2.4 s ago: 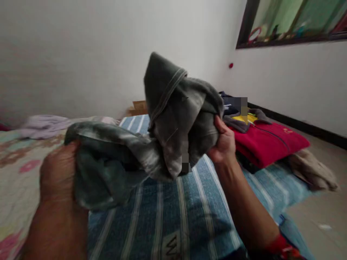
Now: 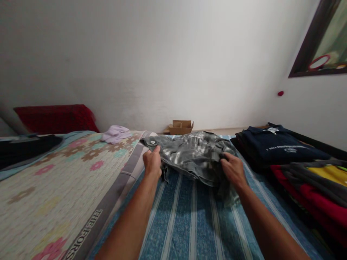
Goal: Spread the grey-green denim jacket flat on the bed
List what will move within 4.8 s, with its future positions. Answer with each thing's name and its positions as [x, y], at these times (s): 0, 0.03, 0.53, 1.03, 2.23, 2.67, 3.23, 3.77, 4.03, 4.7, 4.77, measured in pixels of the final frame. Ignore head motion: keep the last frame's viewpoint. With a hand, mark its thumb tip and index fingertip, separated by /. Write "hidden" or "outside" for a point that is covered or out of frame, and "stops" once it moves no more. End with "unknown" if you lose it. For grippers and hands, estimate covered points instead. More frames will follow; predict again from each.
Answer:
grey-green denim jacket: [192, 157] [191, 159] [198, 176] [197, 182] [200, 192] [193, 193] [192, 186] [182, 186] [183, 185] [182, 189] [182, 188]
right hand: [223, 161]/[218, 159] [228, 160]/[224, 158] [260, 191]/[258, 184] [255, 198]/[253, 188] [251, 201]/[246, 193] [238, 196]/[232, 187] [242, 184]/[240, 181] [244, 187]/[251, 186] [241, 190]/[242, 190] [253, 176]/[253, 176] [262, 169]/[262, 169]

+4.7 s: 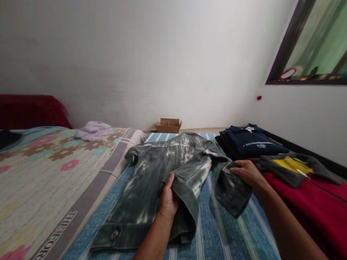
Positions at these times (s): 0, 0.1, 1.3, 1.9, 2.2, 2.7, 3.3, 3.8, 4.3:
grey-green denim jacket: [165, 184] [166, 183] [184, 182] stops
left hand: [176, 174]/[181, 173] [178, 174]/[182, 172] [257, 221]/[246, 201] [255, 233]/[249, 210] [236, 237]/[231, 230] [197, 215]/[197, 209] [162, 176]/[164, 173] [164, 177]/[166, 174] [164, 177]/[165, 177]
right hand: [231, 169]/[231, 170] [238, 163]/[238, 163] [301, 120]/[302, 121] [212, 182]/[213, 174] [213, 186]/[216, 176] [212, 187]/[214, 182] [178, 192]/[174, 192] stops

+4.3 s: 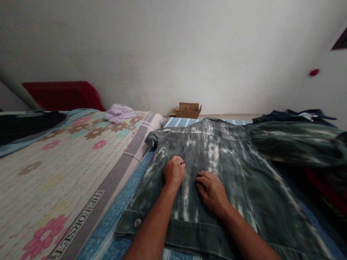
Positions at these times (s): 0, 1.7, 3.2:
left hand: [183, 164]/[184, 164] outside [183, 164]/[186, 165]

